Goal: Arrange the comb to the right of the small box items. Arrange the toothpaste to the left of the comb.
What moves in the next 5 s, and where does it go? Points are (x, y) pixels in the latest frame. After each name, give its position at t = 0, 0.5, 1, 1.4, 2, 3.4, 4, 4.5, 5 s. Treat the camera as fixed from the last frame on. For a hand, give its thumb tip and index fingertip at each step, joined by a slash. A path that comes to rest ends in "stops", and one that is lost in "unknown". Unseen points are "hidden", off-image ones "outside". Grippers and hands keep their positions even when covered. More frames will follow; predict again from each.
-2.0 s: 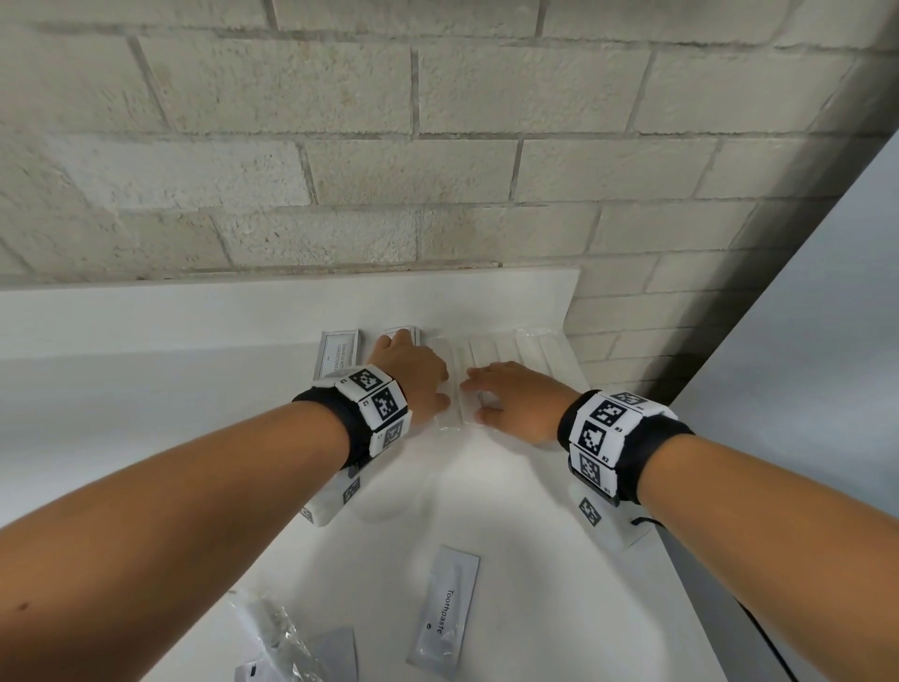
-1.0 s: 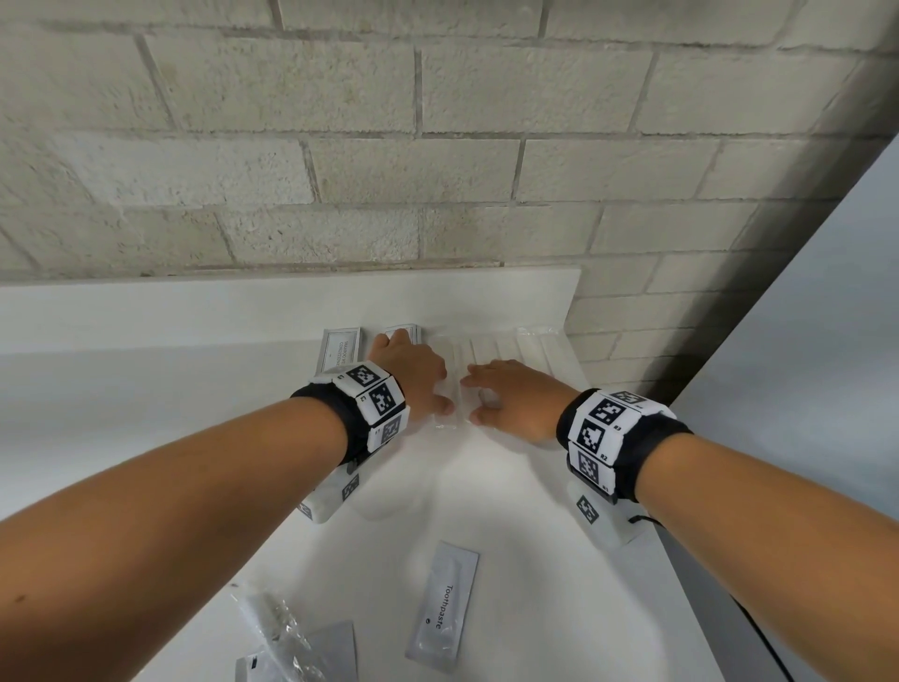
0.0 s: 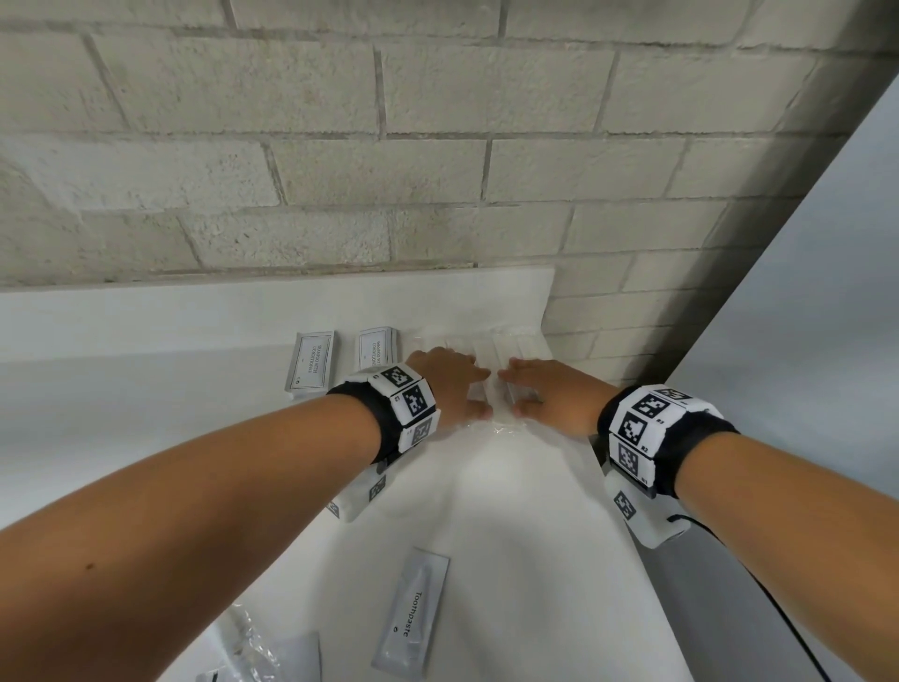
clear-wrapped comb: (497, 382) (509, 381) (512, 379) (518, 379) (530, 381) (507, 378) stops
white toothpaste sachet: (412, 612) (412, 612) (412, 612) (412, 612) (412, 612) (376, 582) (333, 536) (228, 520) (18, 579)
white toothpaste sachet: (296, 659) (296, 659) (296, 659) (296, 659) (296, 659) hidden hidden hidden outside
plastic-wrapped white toothbrush: hidden hidden hidden hidden hidden outside outside (276, 641) hidden
left hand: (496, 408)/(491, 363) (512, 408)/(504, 365) (507, 406)/(502, 365) (513, 397)/(510, 358) (530, 409)/(524, 370) outside/(253, 660) outside/(248, 614) (186, 677)/(200, 643) outside
right hand: (512, 406)/(499, 367) (526, 403)/(514, 371) (529, 403)/(515, 371) (538, 395)/(524, 354) (552, 395)/(543, 379) (343, 674)/(374, 562) (281, 585)/(310, 533) (156, 575)/(176, 535) outside

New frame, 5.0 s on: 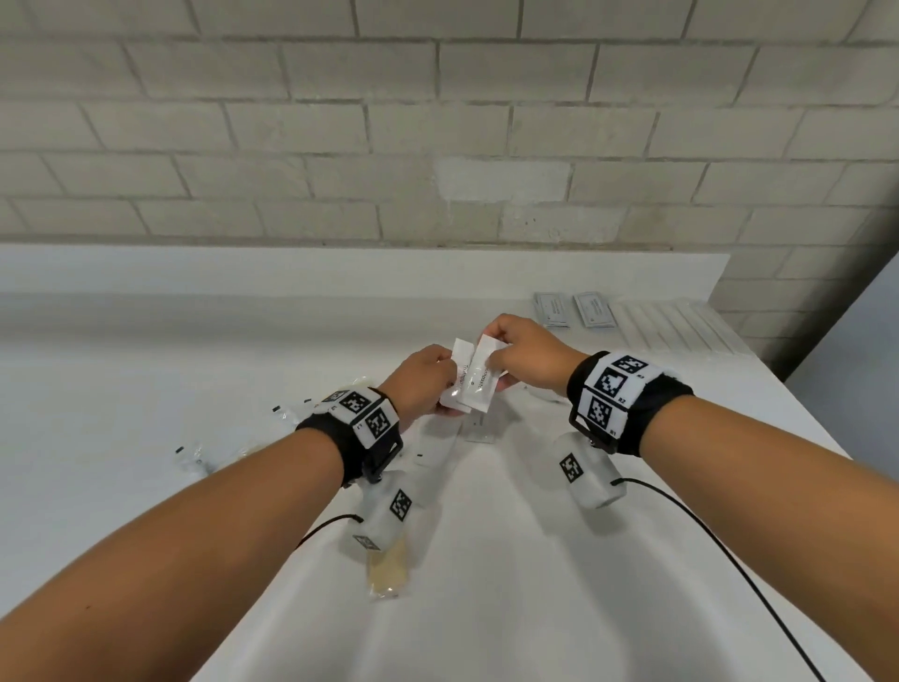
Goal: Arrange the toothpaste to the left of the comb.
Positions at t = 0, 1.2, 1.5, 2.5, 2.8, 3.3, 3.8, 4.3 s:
white toothpaste sachet: (482, 373) (416, 373) (430, 377) hidden hidden hidden hidden hidden
white toothpaste sachet: hidden (470, 368) (453, 372) (436, 372) hidden hidden hidden hidden
stack of white toothpaste sachets: hidden hidden hidden (432, 376) (420, 393) (398, 373) (388, 377) (395, 350)
pair of white toothpaste sachets: hidden (433, 470) (433, 470) (433, 470) (433, 470) (435, 473) (428, 415) (434, 356)
left hand: (451, 374)/(466, 367) (411, 375)/(414, 361) (424, 380)/(432, 362) (436, 372)/(439, 359) (414, 393)/(424, 384) (392, 374)/(400, 360) (382, 378)/(391, 364) (394, 347)/(398, 336)
right hand: (493, 362)/(479, 346) (468, 363)/(479, 380) (456, 369)/(448, 365) (445, 377)/(450, 341) (489, 404)/(466, 394) (455, 482)/(418, 437) (435, 421)/(446, 433) (450, 355)/(440, 355)

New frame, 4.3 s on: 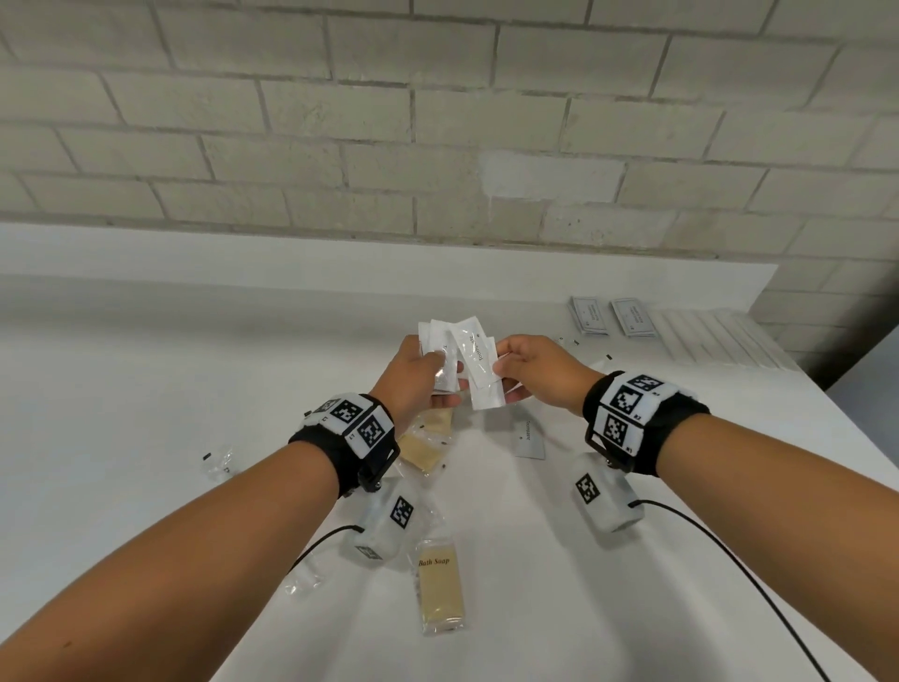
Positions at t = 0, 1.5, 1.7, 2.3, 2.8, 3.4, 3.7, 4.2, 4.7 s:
stack of white toothpaste sachets: (438, 356) (424, 365) (412, 365) (395, 357) (422, 355) (434, 350) (425, 352) (452, 375) (434, 355)
pair of white toothpaste sachets: (479, 364) (454, 366) (443, 368) (424, 359) (452, 358) (465, 351) (475, 345) (461, 374) hidden
white toothpaste sachet: hidden (468, 421) (466, 418) (469, 346) (480, 341) (467, 349) (479, 343) hidden hidden
left hand: (439, 353)/(442, 341) (444, 379)/(441, 356) (430, 378)/(424, 358) (411, 370)/(405, 352) (439, 368)/(434, 350) (452, 365)/(451, 344) (446, 364)/(440, 351) (452, 331)/(471, 358) (441, 348)/(443, 341)
right hand: (500, 364)/(486, 363) (465, 372)/(464, 376) (464, 400)/(471, 392) (477, 350)/(470, 353) (491, 337)/(489, 343) (469, 363)/(471, 341) (481, 354)/(476, 340) (468, 369)/(456, 355) (501, 419)/(535, 416)

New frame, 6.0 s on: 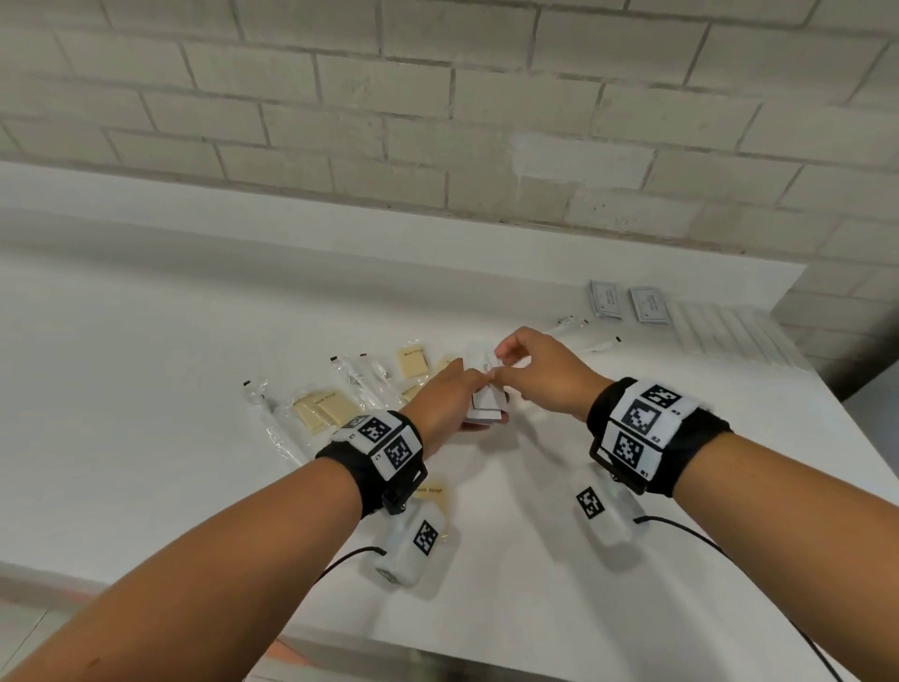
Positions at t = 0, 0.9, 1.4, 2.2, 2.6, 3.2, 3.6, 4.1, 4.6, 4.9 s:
stack of white toothpaste sachets: (486, 389) (539, 300) (542, 282) (545, 284) (547, 294) (554, 284) (559, 273) (558, 284) stops
left hand: (486, 374)/(493, 378) (528, 259)/(561, 282) (552, 225)/(581, 267) (566, 245)/(564, 255) (557, 271)/(576, 274) (555, 283)/(560, 286) (562, 277)/(561, 276) (560, 286)/(553, 295) (559, 294)/(554, 293) (552, 287)/(544, 294)
right hand: (489, 371)/(497, 350) (514, 349)/(517, 249) (515, 318)/(528, 240) (530, 317)/(528, 254) (532, 323)/(532, 272) (540, 316)/(537, 249) (552, 303)/(574, 253) (553, 312)/(556, 288) (562, 295)/(566, 298) (565, 302)/(570, 300)

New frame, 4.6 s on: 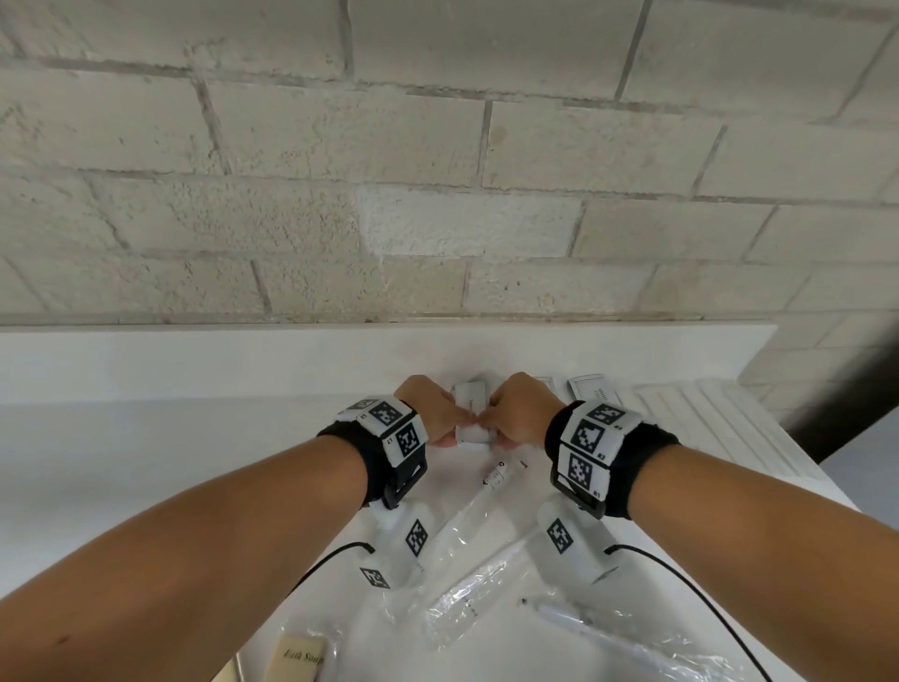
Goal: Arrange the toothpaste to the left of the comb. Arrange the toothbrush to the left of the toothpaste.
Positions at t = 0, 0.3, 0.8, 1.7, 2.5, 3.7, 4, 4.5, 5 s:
plastic-wrapped white toothbrush: (632, 640) (632, 640) (632, 640) (632, 640) (632, 640) (632, 640) (627, 656) outside outside
bunch of wrapped white toothbrushes: (468, 560) (468, 560) (468, 560) (468, 560) (468, 560) (468, 560) (462, 555) (491, 624) (377, 676)
left hand: (477, 421)/(468, 421) (464, 407)/(454, 414) (462, 414)/(461, 415) (462, 411)/(457, 420) (465, 398)/(460, 399) (474, 401)/(460, 387) (506, 564)/(437, 486) (476, 670)/outside outside/(453, 671)
right hand: (480, 420)/(487, 424) (487, 428)/(494, 429) (490, 428)/(492, 426) (469, 455)/(480, 430) (494, 394)/(498, 400) (511, 398)/(508, 413) (590, 582)/(585, 551) outside outside/(449, 648)

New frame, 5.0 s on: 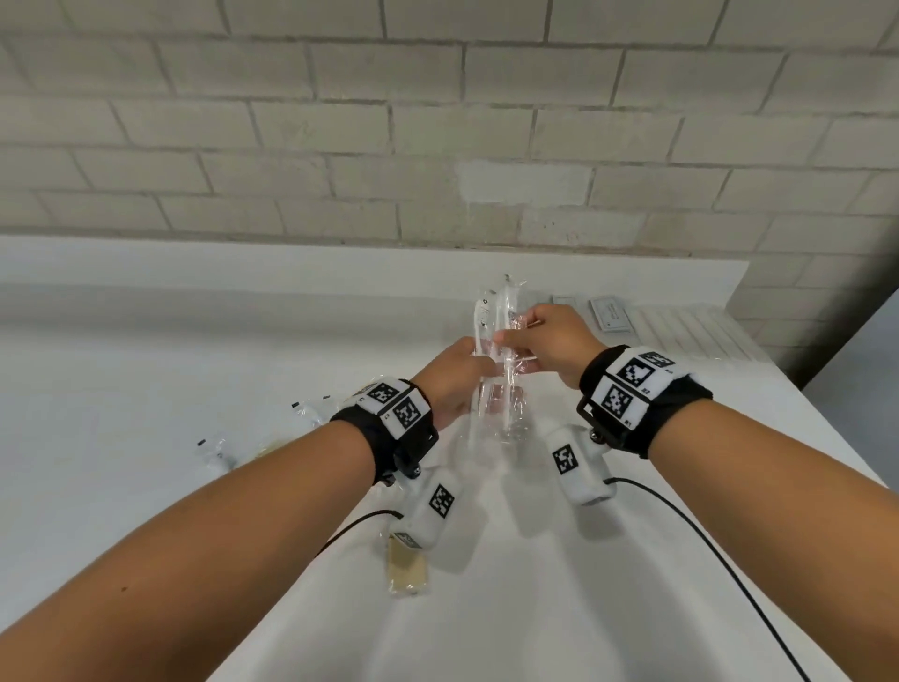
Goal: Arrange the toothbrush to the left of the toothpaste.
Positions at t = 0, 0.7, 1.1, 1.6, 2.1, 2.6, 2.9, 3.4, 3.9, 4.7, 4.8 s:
plastic-wrapped white toothbrush: (511, 359) (331, 345) (269, 347) (231, 320) (252, 314) hidden hidden hidden hidden hidden hidden
bunch of wrapped white toothbrushes: (486, 366) (308, 354) (244, 353) (209, 331) (227, 325) (404, 305) (466, 313) (461, 325) (460, 328) (453, 310) (450, 309)
plastic-wrapped white toothbrushes: hidden (385, 451) (348, 419) (264, 419) (286, 424) (473, 303) (504, 313) (502, 326) (509, 326) (513, 317) (515, 316)
plastic-wrapped white toothbrush: (216, 457) (216, 457) (216, 457) (216, 457) (258, 445) hidden hidden hidden hidden hidden hidden
left hand: (511, 369)/(522, 350) (335, 359)/(330, 341) (264, 364)/(261, 347) (231, 336)/(224, 323) (247, 330)/(242, 316) (417, 302)/(408, 303) (482, 314)/(469, 315) (453, 302)/(450, 315) (456, 313)/(438, 318) (499, 340)/(505, 317) (494, 341)/(500, 317)
right hand: (501, 341)/(522, 331) (366, 431)/(388, 416) (358, 448)/(383, 421) (269, 441)/(280, 451) (269, 437)/(297, 428) (453, 304)/(471, 310) (488, 313)/(505, 320) (517, 315)/(522, 320) (524, 313)/(526, 310) (518, 307)/(520, 312) (515, 304)/(517, 309)

